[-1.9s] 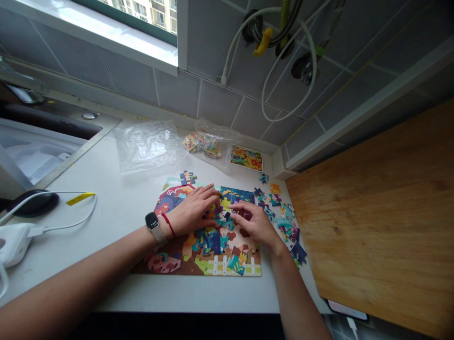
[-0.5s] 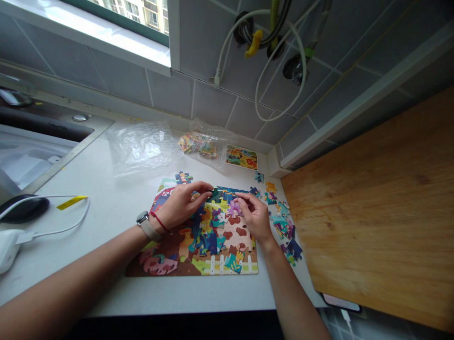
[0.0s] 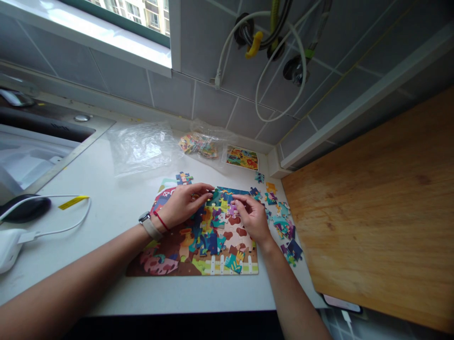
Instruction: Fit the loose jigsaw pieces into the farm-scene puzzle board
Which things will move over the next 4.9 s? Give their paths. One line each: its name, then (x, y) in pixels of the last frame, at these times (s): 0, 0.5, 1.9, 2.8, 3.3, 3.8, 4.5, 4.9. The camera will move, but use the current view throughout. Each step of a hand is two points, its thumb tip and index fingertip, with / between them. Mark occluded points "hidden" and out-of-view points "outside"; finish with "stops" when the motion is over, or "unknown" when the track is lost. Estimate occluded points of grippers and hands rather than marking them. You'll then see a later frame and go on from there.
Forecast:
teal patterned jigsaw piece: hidden hidden (234, 205) (263, 195) (263, 203) (263, 203) hidden hidden
left hand: (212, 194)/(214, 192) (214, 195)/(212, 196) (215, 221)/(228, 202) (215, 212)/(221, 208) (216, 212)/(219, 211) (216, 211)/(221, 209) (214, 216)/(225, 205) (213, 215)/(223, 200)
right hand: (236, 200)/(231, 197) (224, 211)/(224, 199) (236, 202)/(238, 202) (268, 191)/(269, 191) (219, 255)/(219, 236) (227, 240)/(227, 234) (246, 196)/(245, 192) (239, 200)/(232, 199)

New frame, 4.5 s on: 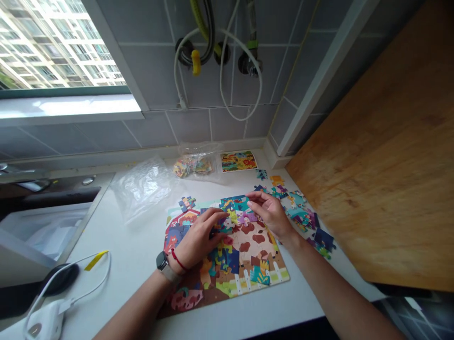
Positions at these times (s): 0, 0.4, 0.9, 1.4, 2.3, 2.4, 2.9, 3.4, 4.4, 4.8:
teal multicolored jigsaw piece: hidden (241, 216) (234, 211) (231, 217) (233, 216) (233, 216) (233, 219) (233, 213) (232, 216) (233, 217)
left hand: (225, 231)/(230, 217) (223, 230)/(228, 213) (222, 226)/(223, 213) (219, 222)/(217, 210) stops
right hand: (247, 202)/(246, 197) (242, 207)/(236, 209) (237, 217)/(236, 199) (231, 222)/(232, 211) (231, 224)/(231, 209) (231, 223)/(230, 210) (234, 217)/(247, 213) (234, 216)/(232, 205) (232, 218)/(235, 210) (232, 218)/(235, 210)

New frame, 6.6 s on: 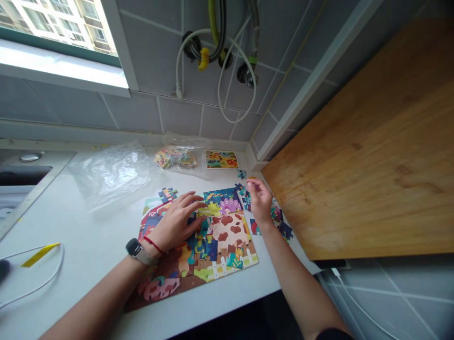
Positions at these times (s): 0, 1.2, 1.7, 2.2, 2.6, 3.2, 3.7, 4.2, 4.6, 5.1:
light turquoise jigsaw piece: hidden hidden (246, 207) (222, 230) stops
teal jigsaw piece with white patch: hidden hidden hidden hidden hidden (190, 205) (215, 225) (211, 225) (209, 226) (206, 226)
left hand: (203, 216)/(206, 208) (205, 219)/(206, 205) (194, 212)/(200, 198) (188, 218)/(201, 199) (189, 212)/(201, 197) (192, 203)/(200, 200) (215, 226)/(221, 225) (220, 235)/(226, 229) (217, 236)/(220, 219) (213, 233)/(210, 218)
right hand: (250, 183)/(248, 183) (264, 197)/(263, 191) (247, 208)/(248, 200) (246, 226)/(246, 225) (244, 229)/(244, 229) (245, 230)/(243, 229) (228, 242)/(229, 224) (245, 225)/(247, 223) (238, 219)/(236, 219) (241, 219)/(239, 221)

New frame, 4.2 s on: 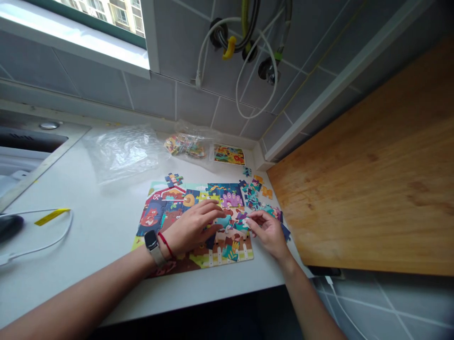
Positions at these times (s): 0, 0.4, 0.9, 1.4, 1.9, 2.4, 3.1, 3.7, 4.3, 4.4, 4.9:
white, teal and purple jigsaw piece: (241, 223) (237, 220) (238, 219) (237, 213) (221, 202) (220, 203) (224, 204) (225, 207) (232, 217) (233, 216) (234, 223)
teal jigsaw piece with white patch: (213, 215) (210, 215) (207, 215) (209, 213) (206, 210) (205, 203) (207, 203) (207, 204) hidden hidden hidden
left hand: (221, 225)/(227, 220) (217, 227)/(222, 211) (213, 223)/(212, 208) (216, 222)/(218, 209) (214, 216)/(213, 204) (210, 203)/(211, 192) (213, 202)/(211, 193) (212, 203)/(212, 197) (217, 226)/(223, 217) (218, 232)/(223, 220) (212, 223)/(226, 223)
right hand: (246, 220)/(247, 218) (239, 213)/(237, 213) (242, 213)/(239, 215) (243, 209)/(241, 198) (225, 199)/(230, 200) (226, 203)/(230, 198) (230, 200)/(225, 199) (230, 202)/(228, 201) (234, 213)/(230, 200) (235, 214)/(228, 201) (234, 218)/(238, 216)

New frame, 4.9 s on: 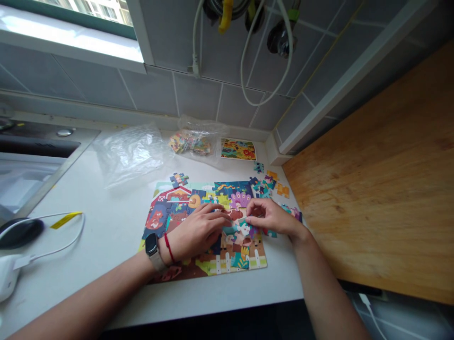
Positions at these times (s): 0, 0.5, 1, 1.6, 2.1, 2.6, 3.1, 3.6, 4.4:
light turquoise jigsaw piece: (230, 229) (230, 229) (233, 230) (235, 223) (234, 216) (232, 219) (231, 220) (233, 220) (234, 220)
white, teal and purple jigsaw piece: (243, 228) (249, 240) (249, 240) (249, 240) (249, 240) (249, 240) (249, 240) (249, 240) (244, 224)
teal jigsaw piece with white patch: hidden hidden hidden (212, 214) (218, 218) (219, 222) (219, 220) (224, 222) (226, 221)
left hand: (219, 227)/(234, 227) (228, 246)/(236, 222) (201, 204)/(219, 199) (216, 221)/(222, 203) (219, 226)/(230, 207) (220, 231)/(226, 215) (219, 233)/(224, 226) (220, 229)/(225, 224) (217, 266)/(226, 251)
right hand: (243, 222)/(248, 219) (246, 224)/(254, 224) (235, 241)/(227, 225) (232, 217)/(236, 217) (233, 210)/(239, 210) (232, 214)/(235, 214) (232, 218)/(233, 219) (244, 223)/(246, 222) (252, 234)/(243, 217)

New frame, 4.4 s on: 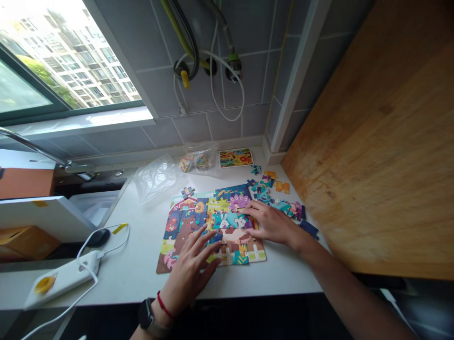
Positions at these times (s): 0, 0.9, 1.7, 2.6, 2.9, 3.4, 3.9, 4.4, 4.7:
white, teal and purple jigsaw piece: (242, 222) (243, 218) (246, 229) (241, 237) (242, 234) (245, 234) (245, 234) hidden hidden
pale teal jigsaw piece: hidden hidden hidden hidden hidden (277, 206) (263, 233) (252, 240) (253, 241)
left hand: (215, 257)/(222, 244) (234, 261)/(238, 242) (238, 266)/(237, 247) (234, 262)/(238, 246) (236, 259)/(242, 243) (240, 257)/(245, 245) (237, 249)/(242, 245) stops
right hand: (248, 230)/(238, 215) (251, 221)/(238, 211) (249, 234)/(239, 222) (246, 236)/(239, 236) (245, 225)/(239, 225) (283, 210)/(283, 207) (271, 232)/(261, 225) (263, 242)/(255, 238) (255, 247)/(255, 237)

